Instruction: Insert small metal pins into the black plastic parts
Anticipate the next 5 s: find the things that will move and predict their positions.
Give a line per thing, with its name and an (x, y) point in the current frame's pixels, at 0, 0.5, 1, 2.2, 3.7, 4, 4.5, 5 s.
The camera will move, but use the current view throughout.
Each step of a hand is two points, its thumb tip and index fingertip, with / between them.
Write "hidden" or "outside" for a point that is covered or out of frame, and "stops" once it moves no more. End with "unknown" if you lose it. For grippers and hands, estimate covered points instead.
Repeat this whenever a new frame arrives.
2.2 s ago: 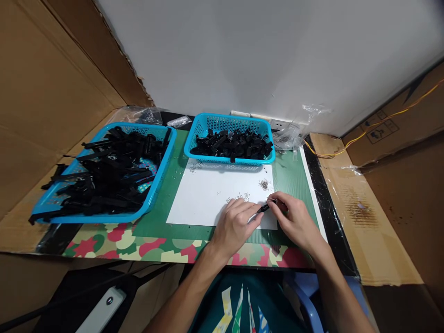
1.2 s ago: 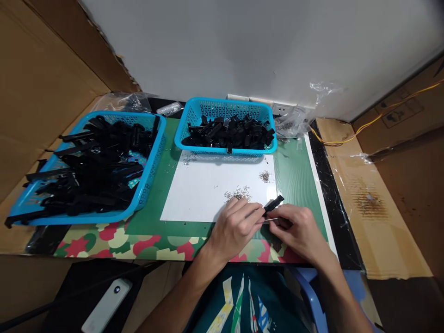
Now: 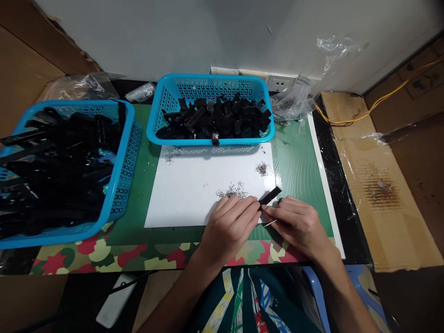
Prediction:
black plastic part: (269, 196) (266, 202) (261, 205) (258, 207) hidden hidden hidden hidden
black plastic part: hidden hidden hidden hidden hidden hidden (43, 231) (31, 224)
thin metal pin tool: (270, 223) (287, 191) (273, 187) (269, 188) hidden hidden (275, 183) (278, 177)
left hand: (256, 211)/(261, 206) (257, 210)/(262, 202) (257, 211)/(260, 205) (257, 213)/(259, 208) (35, 153)/(59, 147) (6, 216)/(27, 209) (64, 221)/(56, 214) (53, 223)/(54, 221)
right hand: (270, 216)/(262, 216) (278, 194)/(271, 191) (260, 194)/(260, 198) (258, 197)/(259, 202) (270, 176)/(269, 178) (267, 181)/(268, 183) (270, 188)/(272, 180) (271, 183)/(269, 180)

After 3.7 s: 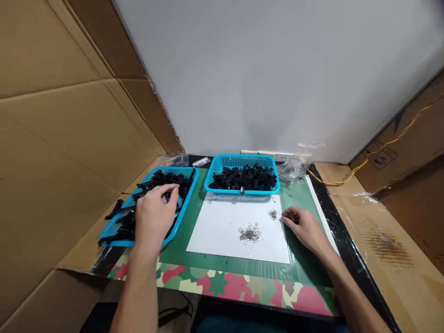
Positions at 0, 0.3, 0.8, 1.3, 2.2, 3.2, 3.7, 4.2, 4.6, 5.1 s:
black plastic part: hidden hidden (151, 233) (149, 227) (212, 222) (258, 229) (274, 235) stops
thin metal pin tool: hidden hidden (286, 219) (287, 214) (288, 219) (297, 232) (299, 234) (285, 234) stops
left hand: (178, 189)/(179, 187) (147, 219)/(149, 219) (162, 228)/(158, 224) (157, 229)/(155, 229) (206, 207)/(209, 214) (266, 233)/(264, 219) (280, 254)/(275, 227) (279, 249)/(276, 236) (280, 251)/(276, 241) (280, 251)/(277, 242)
right hand: (284, 216)/(284, 219) (282, 220)/(283, 224) (281, 221)/(285, 218) (282, 216)/(282, 217) (277, 222)/(277, 222) (287, 230)/(285, 232) (290, 229)/(292, 233) (281, 230)/(281, 231) (278, 229)/(278, 233) (279, 232)/(278, 235)

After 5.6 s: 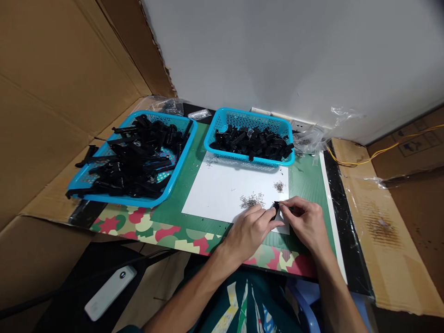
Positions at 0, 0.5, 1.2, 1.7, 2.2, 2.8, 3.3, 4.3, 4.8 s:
black plastic part: (275, 210) (275, 210) (276, 207) (276, 208) (272, 204) (224, 185) (239, 188) (258, 191) (262, 196)
thin metal pin tool: (284, 205) (286, 205) (288, 198) (294, 195) (308, 189) (267, 192) (275, 194) (275, 205) (278, 210)
left hand: (282, 224)/(277, 216) (282, 224)/(277, 215) (280, 223)/(277, 215) (280, 222)/(278, 212) (273, 217)/(275, 203) (225, 198)/(225, 198) (243, 204)/(250, 205) (266, 208)/(265, 212) (266, 207)/(266, 218)
right hand: (281, 204)/(279, 208) (283, 206)/(279, 207) (294, 195)/(290, 199) (289, 197)/(284, 200) (305, 192)/(297, 192) (262, 195)/(260, 196) (267, 196)/(267, 203) (266, 206)/(262, 209) (269, 209)/(262, 210)

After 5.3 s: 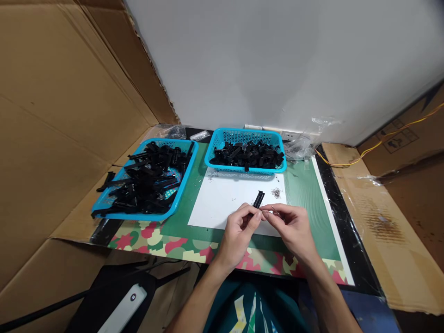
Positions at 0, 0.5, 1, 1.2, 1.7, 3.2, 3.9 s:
black plastic part: (258, 201) (257, 198) (241, 194) (244, 197) (257, 200) (263, 204) (267, 212)
thin metal pin tool: (271, 212) (270, 215) (274, 218) (271, 220) (275, 218) (280, 230) (269, 245)
left hand: (262, 212)/(264, 221) (261, 208)/(265, 219) (246, 207)/(252, 207) (249, 210)/(256, 211) (264, 218)/(265, 220) (264, 220)/(267, 210) (265, 228)/(266, 201)
right hand: (263, 212)/(259, 210) (263, 214)/(258, 214) (269, 220)/(269, 219) (268, 222)/(265, 223) (268, 217)/(268, 221) (282, 227)/(276, 229) (274, 231)/(269, 237)

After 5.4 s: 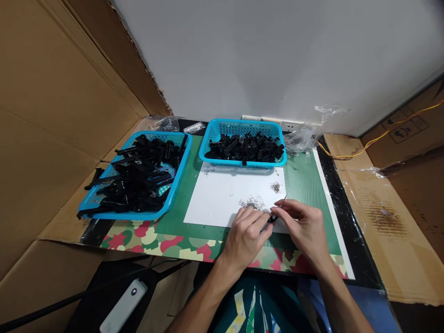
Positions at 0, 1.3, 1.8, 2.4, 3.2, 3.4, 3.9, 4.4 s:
black plastic part: (272, 218) (232, 139) hidden hidden hidden hidden hidden hidden
black plastic part: hidden hidden hidden hidden (223, 187) (246, 188) (271, 190) (248, 188)
thin metal pin tool: (284, 199) (288, 183) (285, 186) (288, 187) (293, 184) stops
left hand: (269, 221)/(272, 220) (242, 138)/(239, 139) (128, 176)/(132, 172) (156, 174)/(157, 175) (196, 173)/(200, 174) (232, 192)/(231, 189) (275, 197)/(272, 188) (248, 190)/(254, 184)
right hand: (273, 208)/(273, 209) (285, 185)/(282, 186) (281, 186)/(283, 189) (288, 186)/(289, 185) (288, 183)/(289, 182) (289, 182)/(289, 181) (290, 178)/(291, 179) (292, 179)/(290, 180)

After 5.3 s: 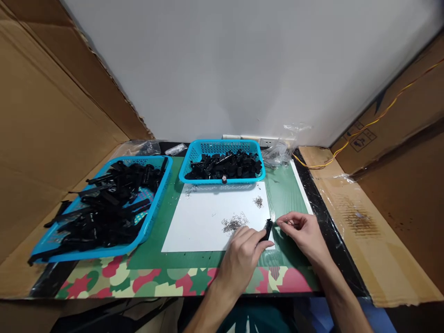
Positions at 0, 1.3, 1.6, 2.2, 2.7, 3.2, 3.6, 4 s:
black plastic part: (267, 229) (268, 233) (267, 229) (267, 229) (267, 229) (267, 230) (232, 214) (212, 215)
thin metal pin tool: (282, 223) (278, 222) (283, 206) (282, 209) (279, 212) (275, 210) (261, 207) (247, 209)
left hand: (272, 243)/(271, 236) (270, 245)/(270, 242) (270, 245)/(269, 239) (266, 241)/(269, 238) (268, 240)/(269, 238) (266, 240)/(269, 239) (232, 227)/(228, 219) (212, 228)/(218, 228)
right hand: (277, 220)/(278, 225) (278, 222)/(272, 221) (279, 209)/(276, 210) (274, 210)/(275, 217) (272, 212)/(273, 218) (269, 213)/(270, 219) (261, 210)/(255, 211) (244, 215)/(243, 217)

